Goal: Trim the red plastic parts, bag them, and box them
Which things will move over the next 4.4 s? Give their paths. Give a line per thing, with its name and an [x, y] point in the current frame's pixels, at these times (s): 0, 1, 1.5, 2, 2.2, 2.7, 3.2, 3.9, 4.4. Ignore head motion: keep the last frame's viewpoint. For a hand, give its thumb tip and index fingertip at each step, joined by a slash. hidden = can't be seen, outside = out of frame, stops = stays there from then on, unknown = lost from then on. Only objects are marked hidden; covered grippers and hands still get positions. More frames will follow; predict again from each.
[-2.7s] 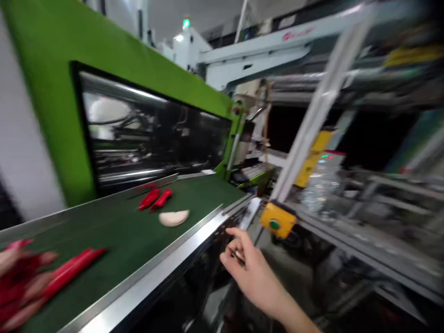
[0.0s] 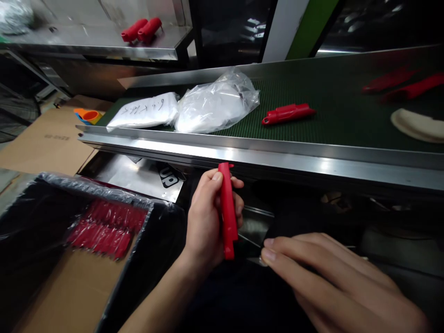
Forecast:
red plastic handle shell: [228, 211] [187, 308] outside outside outside [264, 304] [241, 242] [246, 259] [240, 218]
cream-handled trimming knife: [267, 262] [329, 332] [296, 329] outside [291, 331] [304, 287] [281, 228] [288, 212] [277, 200]
left hand: [224, 174]/[237, 181] [186, 251]/[208, 257] [194, 296]/[195, 285] outside outside [290, 308]/[252, 257] [263, 244]/[235, 208] [236, 206]/[237, 201] [260, 225]/[245, 193]
right hand: [297, 276]/[265, 261] outside/[324, 330] outside/[289, 316] outside outside [261, 293]/[260, 280] [252, 225]/[246, 217] [259, 208]/[254, 209] [251, 197]/[247, 195]

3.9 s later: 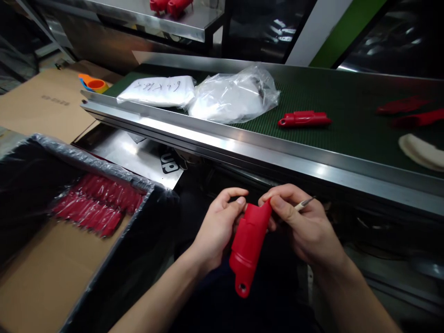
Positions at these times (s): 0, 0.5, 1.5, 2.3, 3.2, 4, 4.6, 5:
red plastic handle shell: [249, 246] [248, 207] [245, 213] [246, 241] [240, 256] [237, 279] [222, 205] [220, 201]
cream-handled trimming knife: [300, 206] [287, 198] [284, 201] [276, 206] [302, 199] [321, 183] [272, 234] [263, 238]
left hand: [245, 196]/[245, 192] [268, 216]/[255, 185] [262, 211]/[255, 194] [249, 219]/[271, 214] [241, 213]/[290, 228] [252, 250]/[296, 275] [210, 170]/[234, 164] [207, 168]/[227, 162]
right hand: [271, 200]/[263, 201] [263, 188]/[257, 187] [286, 213]/[270, 193] [294, 222]/[272, 203] [292, 213]/[277, 201] [319, 203]/[307, 180] [272, 256]/[243, 246] [265, 251]/[238, 245]

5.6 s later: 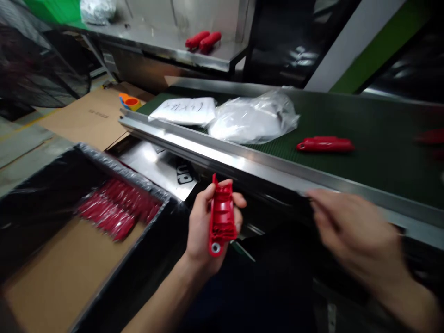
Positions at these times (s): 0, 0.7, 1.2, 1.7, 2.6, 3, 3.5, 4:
red plastic handle shell: [221, 216] [211, 214] hidden hidden [238, 280] [263, 225] [249, 230] [239, 224]
cream-handled trimming knife: [316, 198] [327, 162] [347, 169] stops
small clear plastic bag: hidden hidden hidden [287, 151] [248, 259] [233, 231] [230, 210] [222, 201]
left hand: [214, 187]/[233, 184] [209, 190]/[220, 187] unknown
right hand: [312, 213]/[300, 196] [330, 155]/[319, 154] [240, 127]/[244, 123] [269, 163]/[259, 164] [235, 286]/[230, 275] [291, 263]/[293, 250] [268, 265]/[259, 258] [261, 254]/[256, 251]

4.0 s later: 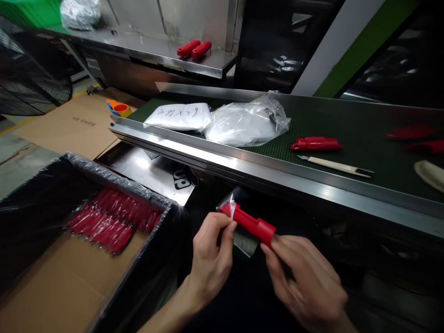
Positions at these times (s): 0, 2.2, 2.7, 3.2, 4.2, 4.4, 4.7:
red plastic handle shell: [248, 224] [123, 250] hidden hidden hidden hidden hidden
red plastic handle shell: [316, 144] [316, 144] [316, 144] [308, 142] hidden hidden [209, 231]
small clear plastic bag: [230, 203] [123, 250] hidden hidden hidden hidden hidden
left hand: [232, 225]/[236, 229] [115, 250]/[117, 254] unknown

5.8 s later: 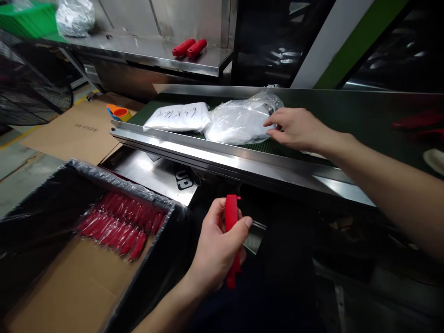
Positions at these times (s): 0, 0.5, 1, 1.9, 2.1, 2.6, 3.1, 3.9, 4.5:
red plastic handle shell: [232, 240] [219, 230] [222, 224] [243, 126] [251, 135] [247, 183] [188, 214] [255, 237] [258, 243]
small clear plastic bag: hidden hidden hidden [265, 120] [283, 119] [288, 170] [249, 215] [249, 211] [249, 209]
left hand: [253, 215]/[238, 214] [235, 206]/[228, 211] [238, 206]/[230, 208] [257, 123]/[251, 116] [285, 129]/[265, 117] [276, 165]/[257, 165] [219, 207]/[202, 203] [242, 245]/[248, 214] [235, 222]/[228, 226]
right hand: [268, 132]/[262, 129] [258, 125]/[257, 127] [264, 119]/[267, 123] [271, 113]/[273, 117] [290, 111]/[287, 128] [314, 157]/[293, 184] [262, 213]/[260, 214] [251, 242]/[248, 242] [285, 279]/[275, 274]

